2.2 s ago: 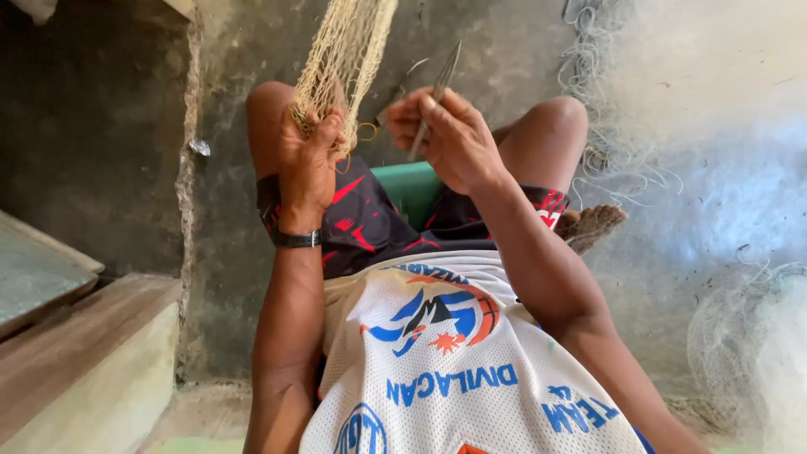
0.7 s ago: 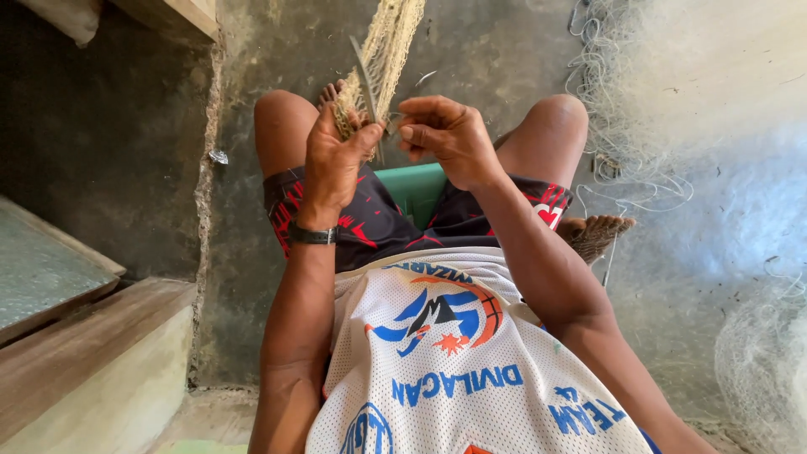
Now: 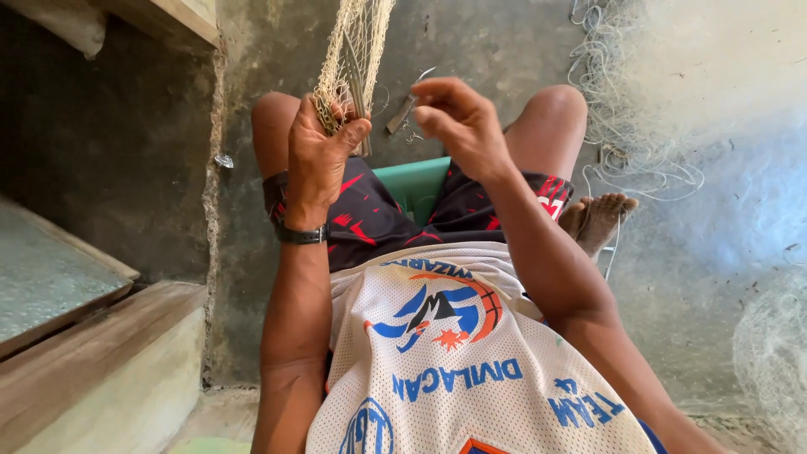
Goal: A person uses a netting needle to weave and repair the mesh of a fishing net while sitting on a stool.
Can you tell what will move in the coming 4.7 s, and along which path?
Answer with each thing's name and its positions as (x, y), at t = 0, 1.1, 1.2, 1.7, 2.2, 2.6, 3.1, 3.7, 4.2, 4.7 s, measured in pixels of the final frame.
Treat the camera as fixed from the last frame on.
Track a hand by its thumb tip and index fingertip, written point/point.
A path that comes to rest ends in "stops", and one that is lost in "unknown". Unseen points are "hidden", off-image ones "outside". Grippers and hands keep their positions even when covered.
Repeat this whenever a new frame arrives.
tan fishing net: (351, 61) (356, 59) (358, 61) (386, 73) (373, 80) (363, 77) (361, 69) (387, 55) (363, 44) (362, 44)
slim grey netting needle: (358, 95) (342, 87) (356, 96) (389, 141) (374, 140) (357, 119) (368, 106) (394, 88) (339, 74) (371, 82)
left hand: (367, 124)/(337, 119) (356, 117)/(337, 112) (363, 122)/(342, 118) (383, 153)/(366, 156) (378, 146)/(362, 141) (363, 129)/(339, 120) (369, 123)/(352, 119) (386, 120)/(353, 80) (357, 98)/(341, 99) (379, 111)/(353, 103)
right hand: (418, 112)/(414, 92) (494, 120)/(488, 128) (522, 118)/(514, 126) (579, 32)/(573, 37) (572, 106)/(572, 119) (573, 132)/(571, 141) (572, 127)/(559, 125) (389, 119)/(388, 110) (484, 203)/(479, 206) (536, 91)/(537, 79)

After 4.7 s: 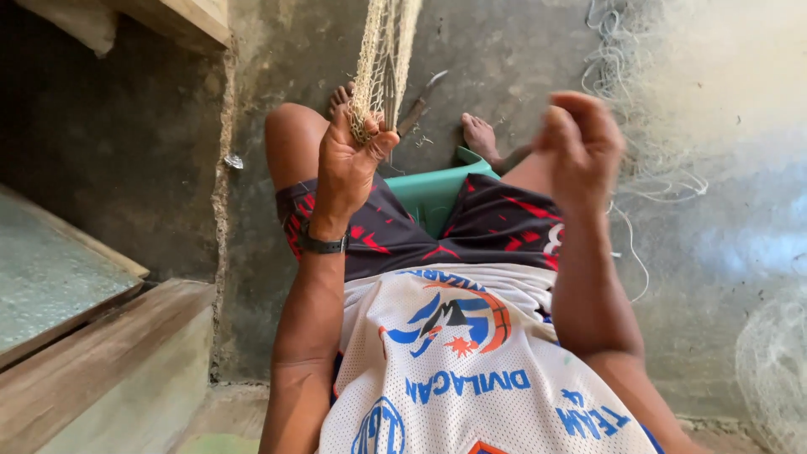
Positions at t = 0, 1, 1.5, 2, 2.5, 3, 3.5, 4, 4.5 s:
tan fishing net: (382, 63) (390, 95) (403, 91) (411, 87) (392, 86) (384, 86) (398, 83) (414, 84) (405, 89)
slim grey netting needle: (390, 101) (424, 165) (444, 172) (448, 175) (434, 148) (403, 164) (411, 148) (422, 133) (471, 102)
left hand: (397, 130)/(371, 121) (359, 164)/(365, 157) (368, 145)/(354, 140) (383, 146)/(367, 146) (387, 156)/(364, 159) (377, 155)/(358, 159) (391, 152)/(370, 156) (416, 154)/(388, 151) (406, 156)/(386, 154)
right hand: (555, 110)/(556, 97) (421, 129)/(417, 132) (447, 143)/(438, 147) (450, 144)/(439, 148) (433, 150)/(428, 148) (403, 166)/(398, 164) (414, 156)/(411, 147) (421, 141)/(424, 125) (499, 90)/(496, 79)

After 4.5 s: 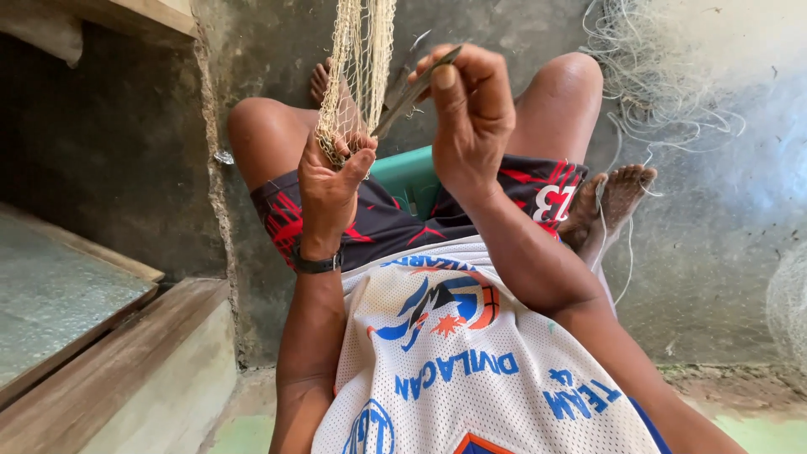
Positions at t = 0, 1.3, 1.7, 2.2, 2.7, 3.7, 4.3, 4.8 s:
tan fishing net: (357, 76) (359, 96) (358, 106) (374, 110) (378, 123) (411, 138) stops
slim grey netting needle: (416, 91) (435, 193) (425, 191) (441, 211) (443, 218) (554, 184) (667, 224) (676, 240)
left hand: (370, 150)/(347, 149) (379, 164)/(355, 166) (374, 172)/(349, 177) (393, 181)/(367, 171) (404, 200)/(384, 195) (424, 193)/(407, 197) stops
right hand: (445, 74)/(442, 61) (405, 186)/(401, 190) (392, 184)/(387, 165) (410, 192)/(408, 200) (410, 202)/(410, 212) (540, 171)/(515, 183) (699, 211)/(641, 200) (743, 224)/(688, 211)

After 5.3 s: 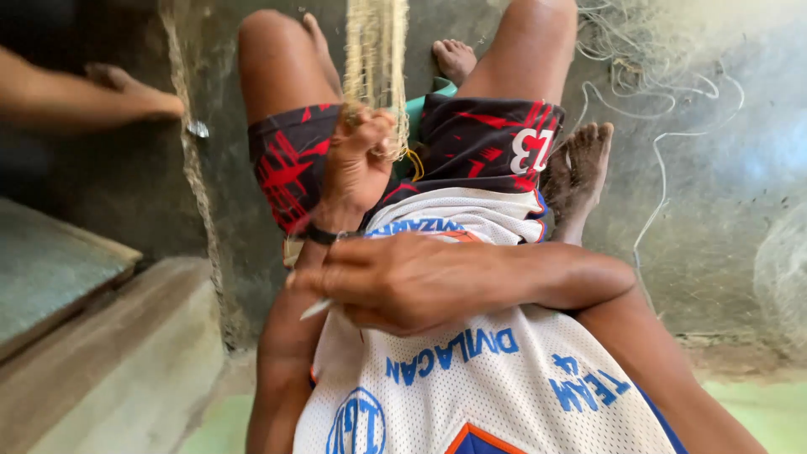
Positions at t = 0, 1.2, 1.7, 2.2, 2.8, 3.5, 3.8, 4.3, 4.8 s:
tan fishing net: (376, 73) (349, 60) (367, 63) (346, 71) (339, 71) (337, 65) (343, 68) (350, 69) (339, 57)
slim grey netting needle: (347, 293) (432, 115) (429, 113) (420, 145) (387, 103) (369, 106) stops
left hand: (388, 125)/(366, 122) (373, 132)/(342, 132) (379, 137)/(359, 135) (354, 125)/(333, 121) (338, 127)/(322, 122) (335, 108)/(319, 102) (331, 106)/(324, 99) (338, 113)/(326, 106) (325, 101)/(328, 101)
right hand: (367, 286)/(317, 265) (396, 131)/(393, 112) (389, 129)/(386, 116) (418, 160)/(398, 119) (399, 95)/(385, 92) (385, 103)/(365, 92) (388, 100)/(364, 96) (396, 94)/(380, 93) (381, 105)/(374, 93)

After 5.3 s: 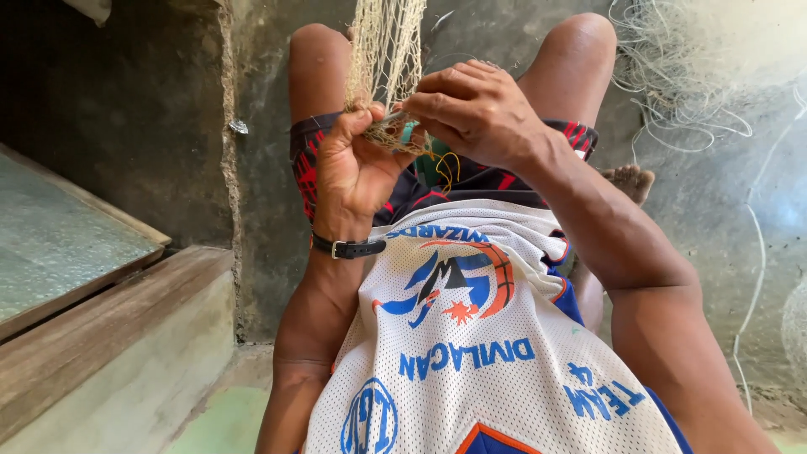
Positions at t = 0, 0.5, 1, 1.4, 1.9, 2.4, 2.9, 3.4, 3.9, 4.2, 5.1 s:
tan fishing net: (385, 69) (388, 69) (387, 56) (381, 53) (371, 57) (371, 64) (375, 71) (382, 72) (349, 58) (360, 48) (384, 69)
slim grey netting needle: (406, 115) (399, 135) (382, 175) (382, 240) (444, 175) (491, 181) (437, 154) (446, 156) (554, 231) (699, 219) (633, 82)
left hand: (371, 116)/(365, 111) (378, 133)/(374, 120) (376, 161)/(364, 152) (381, 148)/(356, 149) (381, 138)/(358, 144) (380, 126)/(355, 134) (392, 143)/(370, 149) (394, 141)/(372, 147) (360, 132)/(336, 121) (370, 126)/(351, 132) (384, 142)/(365, 142)
right hand: (412, 113)/(402, 105) (419, 132)/(407, 125) (377, 165)/(360, 175) (386, 299)/(379, 314) (461, 174)/(447, 163) (482, 177)/(469, 170) (436, 159)/(435, 125) (442, 162)/(430, 146) (589, 260)/(578, 244) outside (600, 66)/(565, 50)

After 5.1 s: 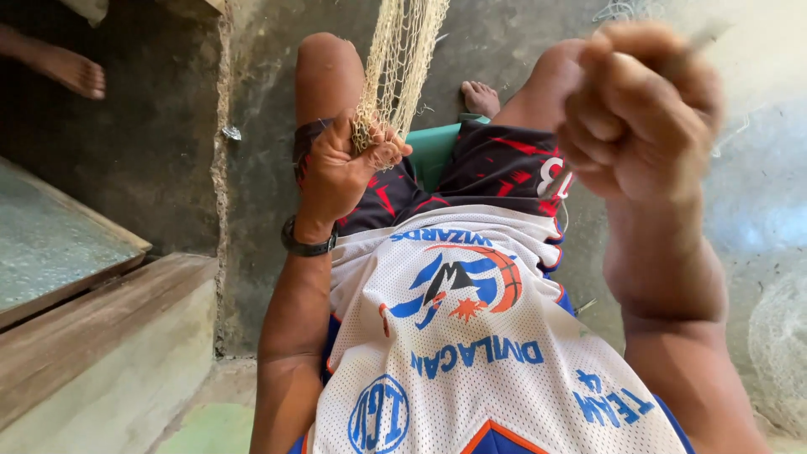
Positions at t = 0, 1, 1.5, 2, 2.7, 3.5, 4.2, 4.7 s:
tan fishing net: (398, 76) (409, 81) (405, 85) (405, 93) (372, 92) (373, 79) (376, 88) (376, 88)
slim grey netting needle: (643, 88) (610, 126) (607, 100) (605, 81) (431, 179) (411, 184) (412, 190) (399, 177)
left hand: (394, 146)/(376, 145) (405, 149)/(386, 149) (404, 158)/(387, 164) (395, 155)/(381, 158) (344, 159)/(336, 158) (343, 146)/(344, 146) (355, 161)/(357, 156) (352, 159)/(359, 157)
right hand: (614, 73)/(582, 58) (677, 14)/(688, 61) unknown

